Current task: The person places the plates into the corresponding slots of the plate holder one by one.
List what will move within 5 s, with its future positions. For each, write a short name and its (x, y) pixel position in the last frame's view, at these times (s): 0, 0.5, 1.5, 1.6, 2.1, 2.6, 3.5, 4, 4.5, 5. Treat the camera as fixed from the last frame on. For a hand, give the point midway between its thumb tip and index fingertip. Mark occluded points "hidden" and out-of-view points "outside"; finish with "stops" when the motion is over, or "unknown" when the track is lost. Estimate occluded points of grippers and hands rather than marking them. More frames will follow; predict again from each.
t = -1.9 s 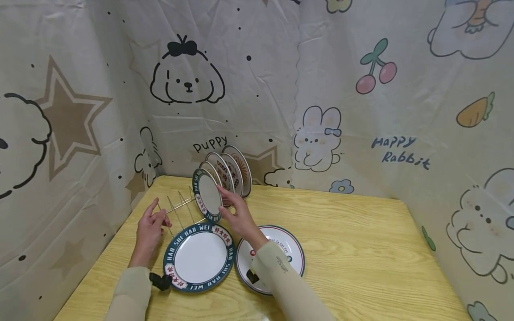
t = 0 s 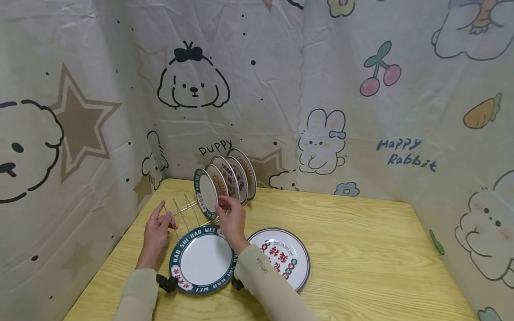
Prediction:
white plate with red characters: (276, 260) (276, 260) (276, 260) (276, 260) (276, 260) (276, 260) (276, 261) (282, 257) (287, 252) (287, 242)
right hand: (218, 199) (219, 200) (270, 215) (283, 216) (316, 234) (307, 243) (300, 248) (307, 248) (311, 239) (310, 232)

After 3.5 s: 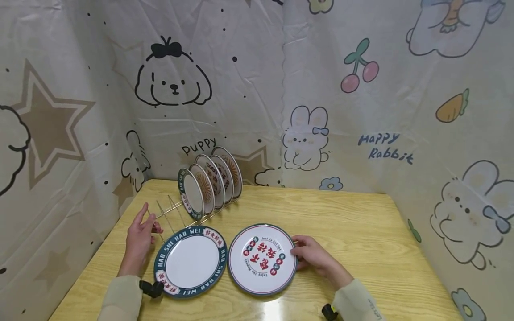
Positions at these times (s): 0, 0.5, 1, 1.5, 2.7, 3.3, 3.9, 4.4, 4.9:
white plate with red characters: (263, 259) (269, 255) (273, 249) (273, 239) (246, 230) (226, 226) (210, 224) (202, 218) (198, 215)
right hand: (286, 244) (294, 243) (297, 235) (296, 228) (271, 224) (250, 223) (229, 223) (218, 220) (213, 218)

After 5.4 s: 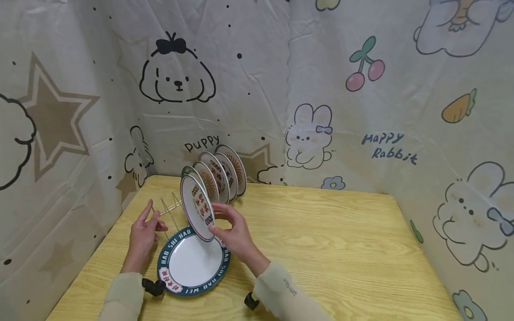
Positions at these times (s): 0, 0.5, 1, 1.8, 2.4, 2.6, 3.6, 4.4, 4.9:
white plate with red characters: (198, 208) (192, 205) (192, 201) (188, 197) stops
right hand: (211, 213) (205, 212) (207, 206) (203, 202) (200, 203) (199, 203) (196, 205) (199, 207) (219, 216)

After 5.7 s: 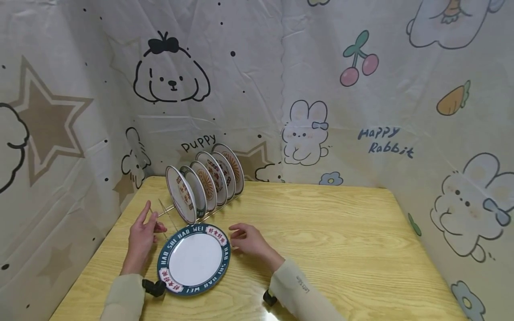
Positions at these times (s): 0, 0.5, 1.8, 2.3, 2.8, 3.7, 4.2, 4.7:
white plate with red characters: (181, 194) (181, 194) (181, 194) (181, 194) (181, 194) (184, 186) (195, 183) (207, 183)
large green-rimmed plate: (194, 259) (194, 259) (231, 258) (235, 253) (233, 244) (216, 226) (220, 229) (232, 233)
metal wire plate holder: (176, 217) (176, 217) (181, 222) (182, 223) (182, 225) (181, 226) (187, 226) (196, 226)
left hand: (154, 204) (154, 203) (160, 207) (160, 209) (161, 210) (164, 211) (176, 211) (184, 211)
right hand: (230, 234) (224, 238) (257, 237) (262, 234) (261, 231) (242, 226) (245, 231) (257, 235)

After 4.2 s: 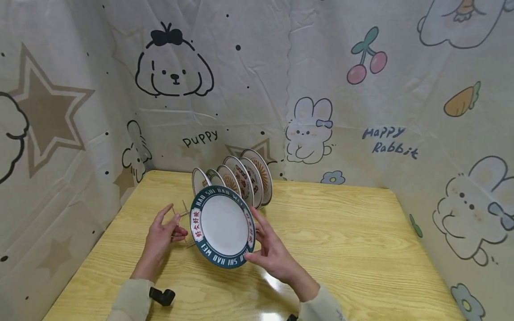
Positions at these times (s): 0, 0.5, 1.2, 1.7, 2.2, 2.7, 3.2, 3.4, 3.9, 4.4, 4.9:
white plate with red characters: (202, 181) (220, 183) stops
large green-rimmed plate: (223, 226) (235, 231) (240, 244) (231, 237) (223, 228) (220, 221) (216, 213) (215, 209) (210, 212) stops
metal wire plate holder: (189, 222) (198, 223) (202, 227) stops
right hand: (248, 229) (260, 233) (262, 255) (249, 252) (237, 244) (233, 235) (231, 227) (228, 224) (221, 229) (218, 225) (218, 223)

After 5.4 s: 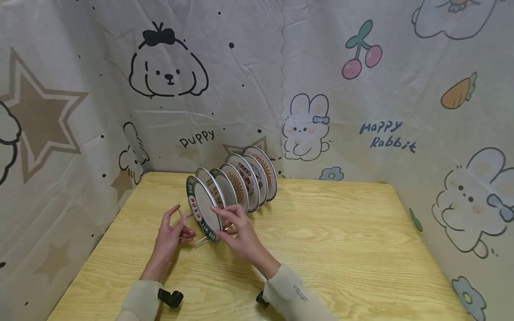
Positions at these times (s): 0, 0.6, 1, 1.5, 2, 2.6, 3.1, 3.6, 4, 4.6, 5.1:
small green-rimmed plate: (227, 189) (227, 189) (227, 189) (227, 189) (227, 189) (227, 189) (227, 189) (243, 197) (248, 195) (253, 195) (260, 193)
white plate with red characters: (213, 186) (213, 186) (213, 186) (213, 186) (213, 186) (213, 186) (213, 186) (232, 202) (238, 200) (244, 200) (253, 201)
large green-rimmed plate: (204, 209) (200, 206) (199, 205) (199, 205) (201, 205) (201, 205) (201, 205) (213, 211) (223, 216) (229, 218) (238, 221)
metal wire plate holder: (197, 229) (197, 229) (197, 229) (197, 229) (197, 229) (199, 231) (202, 234) (210, 238) (215, 242) (221, 244) (232, 247)
left hand: (184, 208) (184, 208) (184, 208) (183, 207) (183, 208) (182, 207) (184, 211) (191, 218) (201, 227) (206, 230) (217, 235)
right hand: (215, 219) (212, 217) (212, 217) (213, 217) (217, 221) (222, 226) (217, 232) (218, 242) (223, 243) (230, 245) (244, 248)

